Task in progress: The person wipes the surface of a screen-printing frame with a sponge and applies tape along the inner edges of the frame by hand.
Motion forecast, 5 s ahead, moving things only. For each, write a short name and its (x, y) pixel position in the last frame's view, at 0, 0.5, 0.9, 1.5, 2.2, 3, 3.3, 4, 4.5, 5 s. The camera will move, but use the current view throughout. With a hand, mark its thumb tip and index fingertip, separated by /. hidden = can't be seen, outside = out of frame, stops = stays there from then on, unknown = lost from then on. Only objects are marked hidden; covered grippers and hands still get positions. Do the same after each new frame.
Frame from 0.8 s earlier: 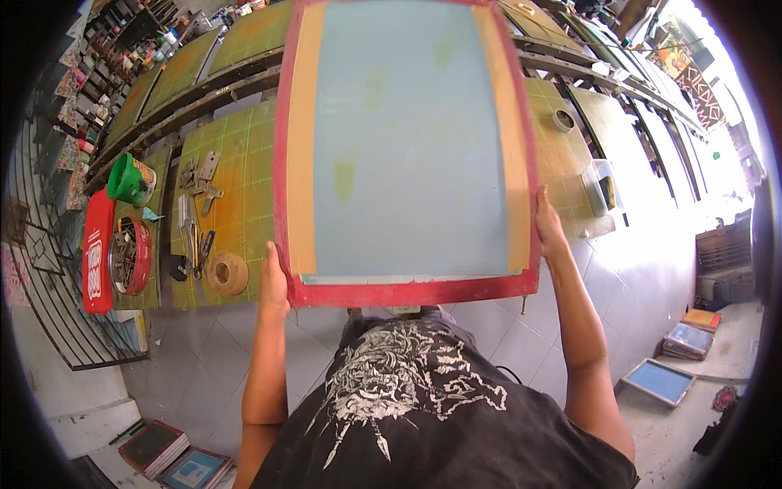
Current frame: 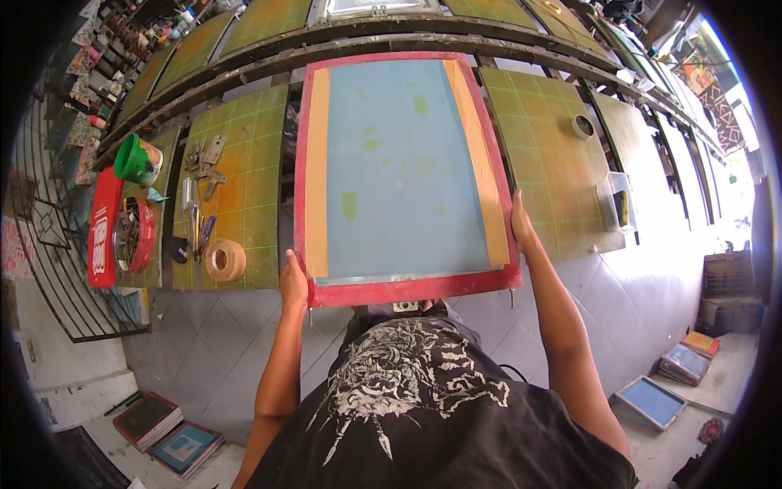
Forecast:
red screen-printing frame with blue mesh: (401, 169) (401, 178) (404, 169) (407, 154) (405, 165) stops
dark green sponge: (622, 208) (622, 208) (622, 208) (622, 208) (615, 201) (608, 199) (609, 197) (616, 197) (630, 204) (570, 229)
left hand: (285, 250)/(307, 258) (294, 243)/(306, 249) (291, 245)/(306, 252) (295, 227)/(308, 245) (261, 279)/(264, 273) (313, 364)/(313, 365) (317, 365)/(321, 369) (329, 368)/(334, 374) (329, 363)/(332, 369) (323, 355)/(326, 360)
right hand: (519, 190)/(494, 203) (524, 195)/(499, 208) (527, 199)/(506, 206) (522, 181)/(508, 192) (615, 212)/(623, 197) (612, 203)/(610, 196) (614, 201)/(612, 199) (614, 189)/(617, 197) (620, 201)/(635, 195) (564, 238)/(580, 210)

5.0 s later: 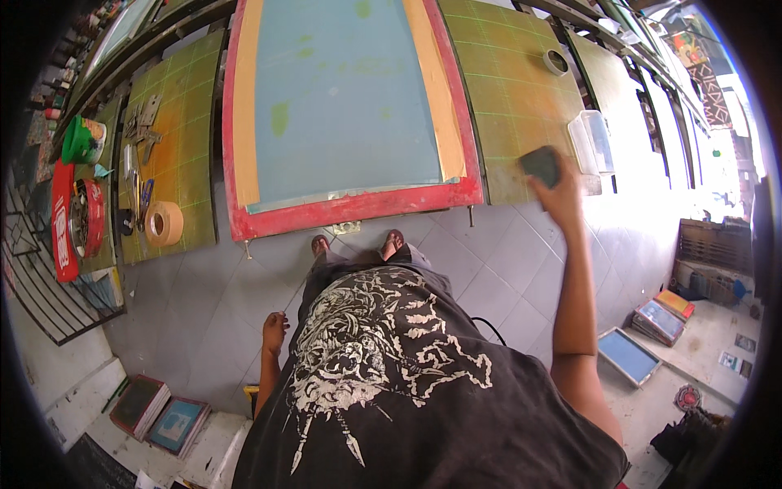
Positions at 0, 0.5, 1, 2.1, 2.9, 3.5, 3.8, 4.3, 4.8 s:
dark green sponge: (540, 166) (462, 194) (445, 191) (332, 203) (513, 184) (612, 147) (446, 172) (369, 185) (434, 185)
left hand: (280, 310)/(285, 315) (250, 299)/(254, 305) (234, 289)/(238, 295) (233, 299)/(237, 304) (238, 298)/(242, 304) (252, 300)/(257, 303) (273, 315)/(276, 319) (251, 305)/(255, 310) (241, 291)/(245, 297)
right hand: (533, 176)/(553, 146) (464, 202)/(483, 167) (437, 194)/(476, 188) (339, 209)/(366, 190) (507, 183)/(535, 176) (606, 145)/(623, 149) (446, 183)/(466, 151) (371, 199)/(392, 177) (429, 193)/(460, 176)

